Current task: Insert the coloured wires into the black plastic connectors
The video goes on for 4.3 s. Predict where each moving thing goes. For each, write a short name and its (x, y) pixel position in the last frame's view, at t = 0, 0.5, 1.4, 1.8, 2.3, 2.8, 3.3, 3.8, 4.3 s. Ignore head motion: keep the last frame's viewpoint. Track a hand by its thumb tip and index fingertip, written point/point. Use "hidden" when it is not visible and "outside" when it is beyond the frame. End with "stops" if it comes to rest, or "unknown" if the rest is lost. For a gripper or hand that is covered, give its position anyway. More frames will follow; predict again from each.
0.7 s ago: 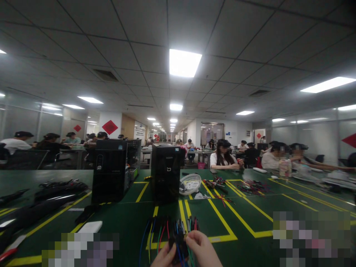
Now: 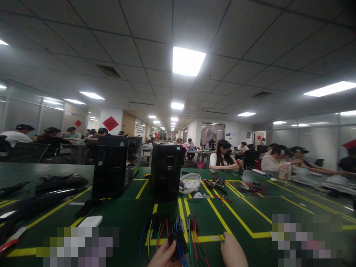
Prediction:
black plastic connector: (177, 245) (176, 243) (176, 245) (177, 247) (177, 246) (179, 247) (183, 251) (179, 246) (177, 244)
green wire: (224, 242) (226, 252) stops
blue wire: hidden hidden hidden hidden hidden (187, 236) (227, 239) (233, 256) (233, 256)
right hand: (224, 239)/(220, 238) (184, 245)/(183, 249) (182, 243)/(180, 245) (183, 243)/(180, 239) (187, 240)/(183, 241) (187, 237)/(185, 241) (228, 237)/(223, 239) (191, 247)/(190, 253) (201, 240)/(200, 246)

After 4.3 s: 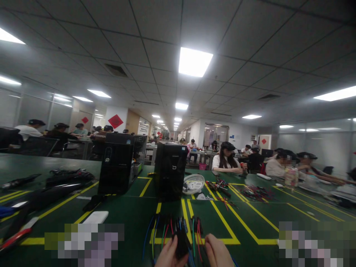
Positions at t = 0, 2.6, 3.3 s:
black plastic connector: (181, 244) hidden (193, 251)
right hand: (206, 242)/(204, 248) (220, 234)/(214, 225) (195, 255)/(192, 231)

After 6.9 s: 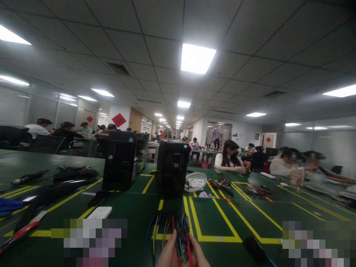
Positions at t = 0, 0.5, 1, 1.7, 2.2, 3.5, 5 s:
black plastic connector: (183, 243) (188, 249) (190, 255) (189, 254) (188, 254) (186, 251) (185, 247)
red wire: (190, 252) hidden hidden (203, 250) (223, 241) (226, 261) (226, 261)
left hand: (177, 228)/(185, 229) (187, 239)/(191, 238) (190, 246)/(190, 235) (191, 246)/(191, 239) (186, 238)/(188, 238) (186, 238)/(186, 233) (184, 234)/(185, 228)

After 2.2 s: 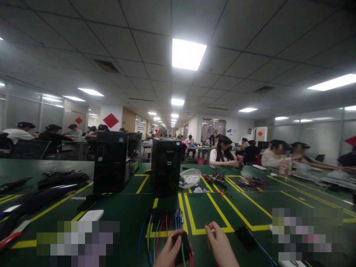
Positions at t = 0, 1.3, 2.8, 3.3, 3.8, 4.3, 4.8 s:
red wire: (210, 232) (205, 251) stops
left hand: (179, 232)/(182, 232) (179, 232)/(180, 228) (177, 229)/(179, 223) stops
right hand: (206, 226)/(208, 234) (188, 248)/(183, 252) (186, 242)/(183, 249) (186, 242)/(183, 251) (185, 242)/(182, 251) (186, 240)/(183, 253) (185, 241)/(186, 254)

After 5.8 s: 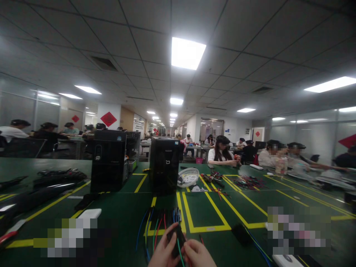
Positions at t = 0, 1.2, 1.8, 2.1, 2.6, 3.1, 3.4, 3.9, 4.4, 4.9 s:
black plastic connector: (176, 241) (177, 241) (176, 240) (177, 239) (173, 240) (172, 239) (172, 238) (171, 238) (172, 233) (177, 245)
red wire: hidden hidden hidden hidden (180, 247) (178, 246) (178, 246) (178, 245) (195, 246) (201, 231)
left hand: (176, 232)/(176, 223) (176, 231)/(176, 223) (175, 231)/(176, 223) (175, 230)/(177, 223) (167, 224)/(174, 226) (164, 225)/(172, 224) (163, 225)/(172, 222) (162, 225)/(170, 222) (163, 222)/(170, 219) (171, 227)/(179, 230)
right hand: (183, 240)/(182, 252) (182, 238)/(183, 253) (184, 238)/(183, 251) (184, 238)/(183, 251) (175, 241)/(175, 258) (177, 241)/(174, 256) (178, 242)/(174, 257) (178, 242)/(174, 255) (192, 224)/(188, 236) (203, 235)/(198, 226)

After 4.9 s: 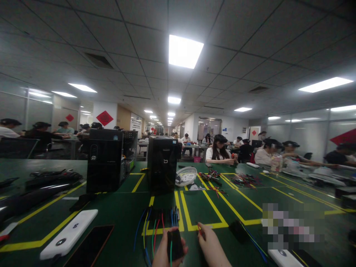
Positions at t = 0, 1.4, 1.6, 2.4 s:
left hand: (169, 226)/(176, 229) (181, 237)/(180, 230) unknown
right hand: (201, 233)/(196, 224) (185, 240)/(186, 247) (185, 240)/(184, 246) (189, 236)/(185, 238)

